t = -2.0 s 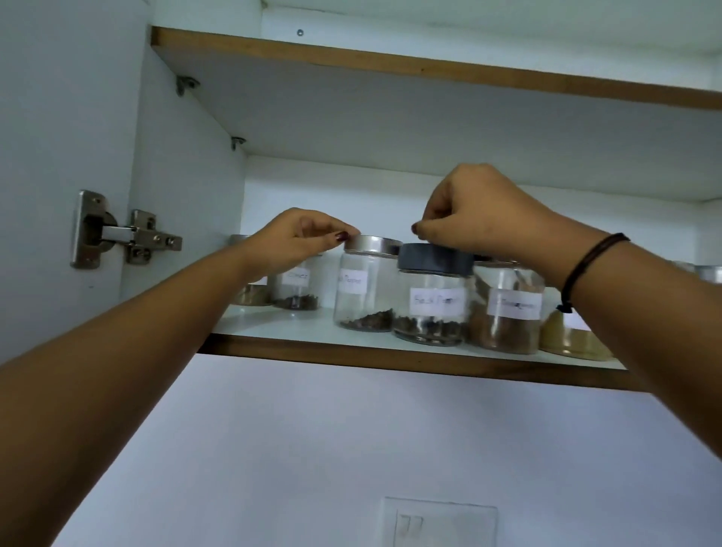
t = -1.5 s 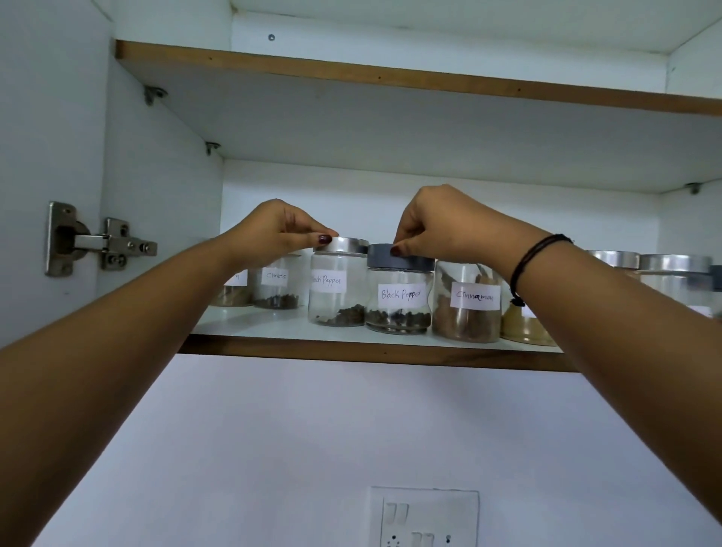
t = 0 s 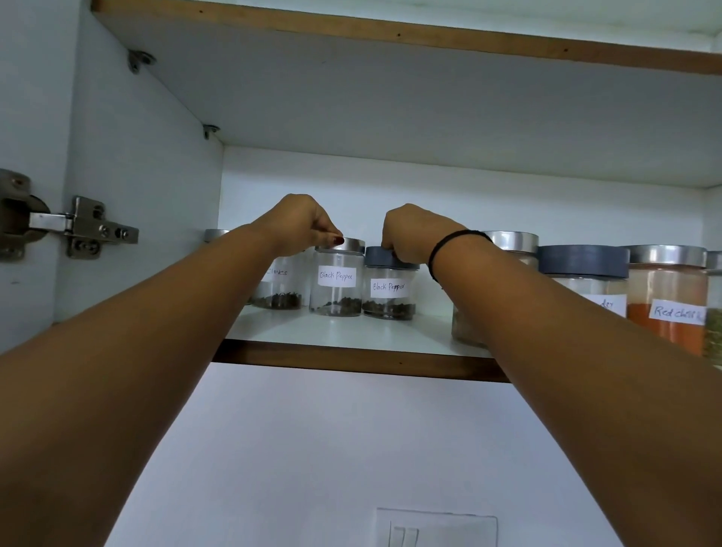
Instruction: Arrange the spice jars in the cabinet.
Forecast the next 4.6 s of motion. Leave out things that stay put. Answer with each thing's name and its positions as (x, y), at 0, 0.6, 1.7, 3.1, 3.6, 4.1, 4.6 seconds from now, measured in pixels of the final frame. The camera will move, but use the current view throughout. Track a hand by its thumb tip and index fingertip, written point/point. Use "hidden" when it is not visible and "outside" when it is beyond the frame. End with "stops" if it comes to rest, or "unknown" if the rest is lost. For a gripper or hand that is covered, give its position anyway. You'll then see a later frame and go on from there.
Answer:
cinnamon jar with steel lid: (496, 282) (496, 282) (496, 282) (511, 287) (497, 288) (476, 287) (459, 287)
coriander powder jar with grey lid: (583, 295) (583, 295) (583, 295) (590, 301) (563, 298) (529, 296) (508, 294)
left hand: (338, 240)/(337, 237) (335, 241)/(333, 237) (330, 239)/(332, 234) (489, 239)/(495, 230) (475, 241)/(484, 231) (454, 244)/(459, 234) (442, 248)/(448, 238)
right hand: (406, 242)/(400, 250) (402, 249)/(398, 256) (392, 247)/(392, 259) (585, 226)/(575, 231) (571, 250)/(557, 242) (544, 250)/(531, 247) (520, 252)/(513, 251)

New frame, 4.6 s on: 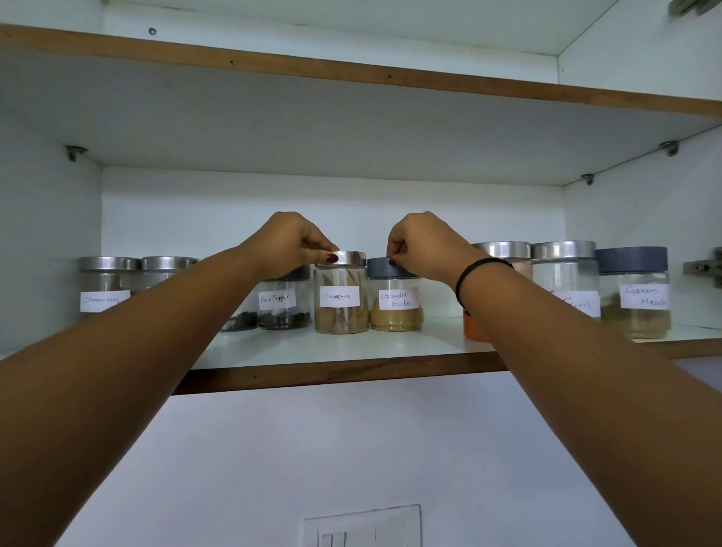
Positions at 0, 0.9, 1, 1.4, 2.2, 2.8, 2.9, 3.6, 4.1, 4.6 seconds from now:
coriander powder jar with grey lid: (395, 294) (382, 294) stops
red chilli powder jar: (496, 291) (496, 291) (496, 291) (496, 291) (496, 291) (496, 291) (496, 291) (496, 291) (499, 294) (475, 293)
fennel jar with steel lid: (566, 288) (566, 288) (566, 288) (566, 288) (566, 288) (566, 288) (566, 288) (566, 288) (558, 292) (530, 292)
left hand: (327, 257)/(335, 247) (321, 260)/(327, 251) (323, 260)/(327, 251) (323, 263)/(327, 252) (314, 259)/(328, 254) (337, 248)/(347, 227) (339, 251)/(349, 231) (520, 237)/(518, 218) (496, 247)/(503, 236) (471, 250)/(474, 240)
right hand: (397, 255)/(393, 254) (395, 257)/(380, 257) (395, 257)/(380, 257) (397, 265)/(377, 259) (395, 276)/(377, 264) (392, 209)/(386, 194) (420, 204)/(410, 191) (583, 239)/(564, 250) (567, 233)/(550, 239) (541, 238)/(526, 243)

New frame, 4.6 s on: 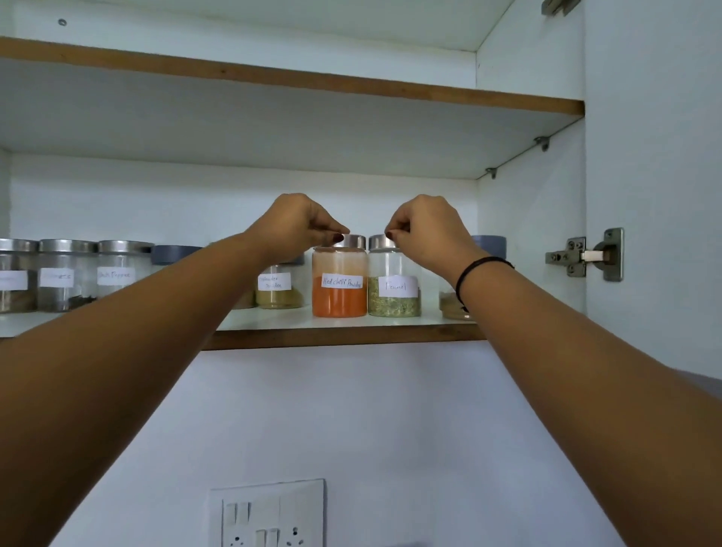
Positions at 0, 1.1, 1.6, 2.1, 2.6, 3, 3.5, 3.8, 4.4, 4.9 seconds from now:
red chilli powder jar: (340, 276) (328, 276) stops
fennel jar with steel lid: (394, 276) (374, 276) (369, 276) stops
left hand: (333, 236)/(342, 227) (325, 243)/(331, 234) (322, 244)/(328, 236) (324, 242)/(329, 236) (318, 246)/(328, 237) (318, 244)/(331, 238) (314, 246)/(329, 236) (314, 246)/(329, 236) (325, 235)/(334, 205) (373, 218)/(380, 218)
right hand: (398, 225)/(389, 230) (383, 232)/(371, 235) (377, 238)/(366, 240) (373, 242)/(363, 241) (377, 252)/(360, 240) (374, 260)/(368, 259) (372, 266)/(361, 257) (374, 266)/(361, 249) (366, 239)/(369, 237) (387, 214)/(384, 221)

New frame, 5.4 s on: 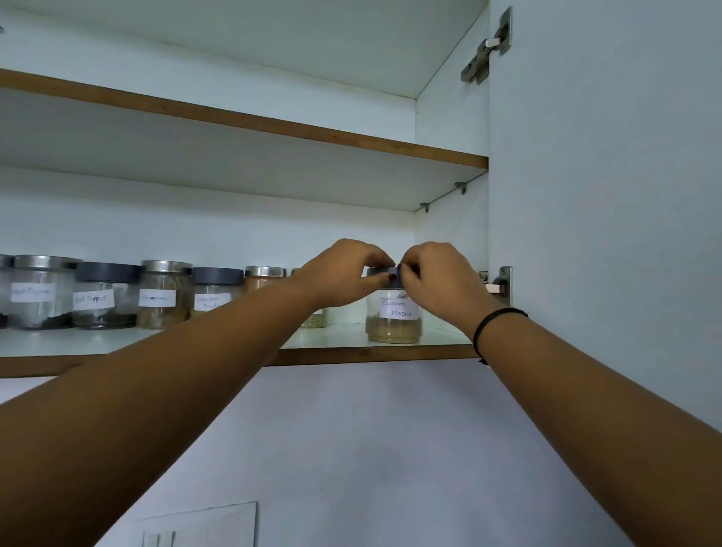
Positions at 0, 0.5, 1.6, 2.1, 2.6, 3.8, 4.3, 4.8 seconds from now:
garam masala jar with grey lid: (394, 306) (383, 304) (354, 302) (350, 301) stops
left hand: (394, 271)/(393, 264) (367, 265)/(378, 268) (338, 268)/(349, 268) (333, 269)/(345, 269) (330, 274)/(340, 276) (343, 285)/(347, 251) (341, 282)/(349, 245) (309, 269)/(318, 231)
right hand: (406, 262)/(403, 275) (404, 264)/(391, 272) (371, 278)/(365, 289) (365, 280)/(360, 288) (365, 286)/(357, 285) (358, 298)/(355, 248) (356, 299)/(357, 245) (336, 285)/(334, 231)

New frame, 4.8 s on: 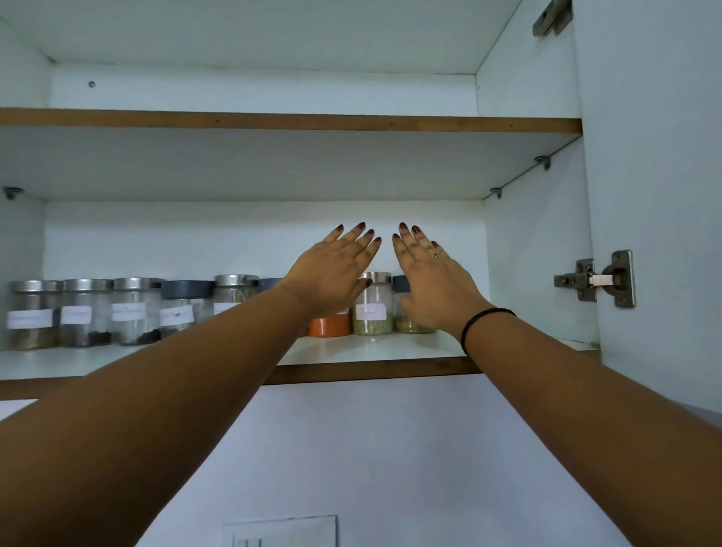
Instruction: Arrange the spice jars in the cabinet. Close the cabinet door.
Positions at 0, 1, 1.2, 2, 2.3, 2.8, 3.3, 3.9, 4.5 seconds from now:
left hand: (373, 272)/(380, 231) outside/(28, 118) outside unknown
right hand: (404, 288)/(397, 229) (78, 256)/(59, 114) outside unknown

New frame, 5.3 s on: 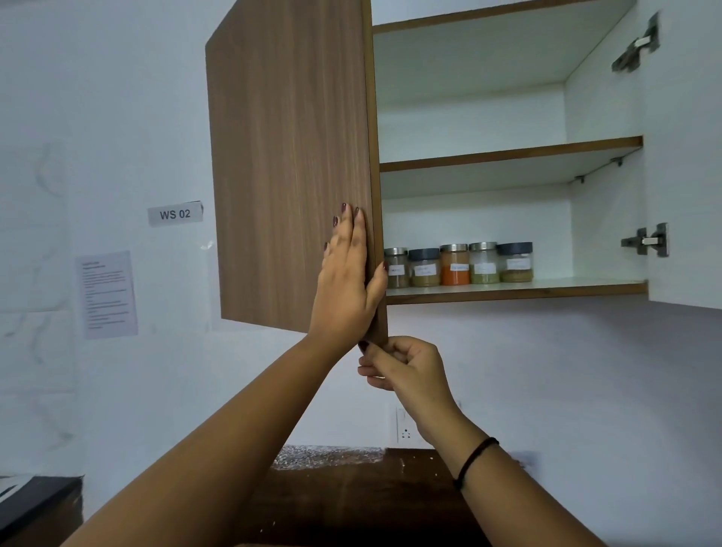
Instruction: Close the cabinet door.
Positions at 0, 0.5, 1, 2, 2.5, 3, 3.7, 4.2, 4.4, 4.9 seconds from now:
wood-grain cabinet door, white inside: (293, 164) (318, 167) (331, 169) (349, 178) (358, 189) (361, 195) (349, 201) (388, 221) stops
left hand: (383, 257)/(356, 210) (409, 259)/(387, 219) (422, 262)/(400, 227) (427, 262)/(409, 230) (426, 263)/(409, 233) (425, 263)/(409, 233) (426, 268)/(412, 238) (484, 266)/(464, 235) (514, 275)/(508, 262) (655, 254)/(658, 250)
right hand: (366, 344)/(366, 350) (407, 337)/(396, 338) (419, 328)/(410, 326) (427, 318)/(420, 319) (428, 320)/(423, 330) (426, 319)/(420, 330) (431, 314)/(425, 330) (485, 312)/(479, 328) (514, 313)/(508, 328) (697, 269)/(684, 288)

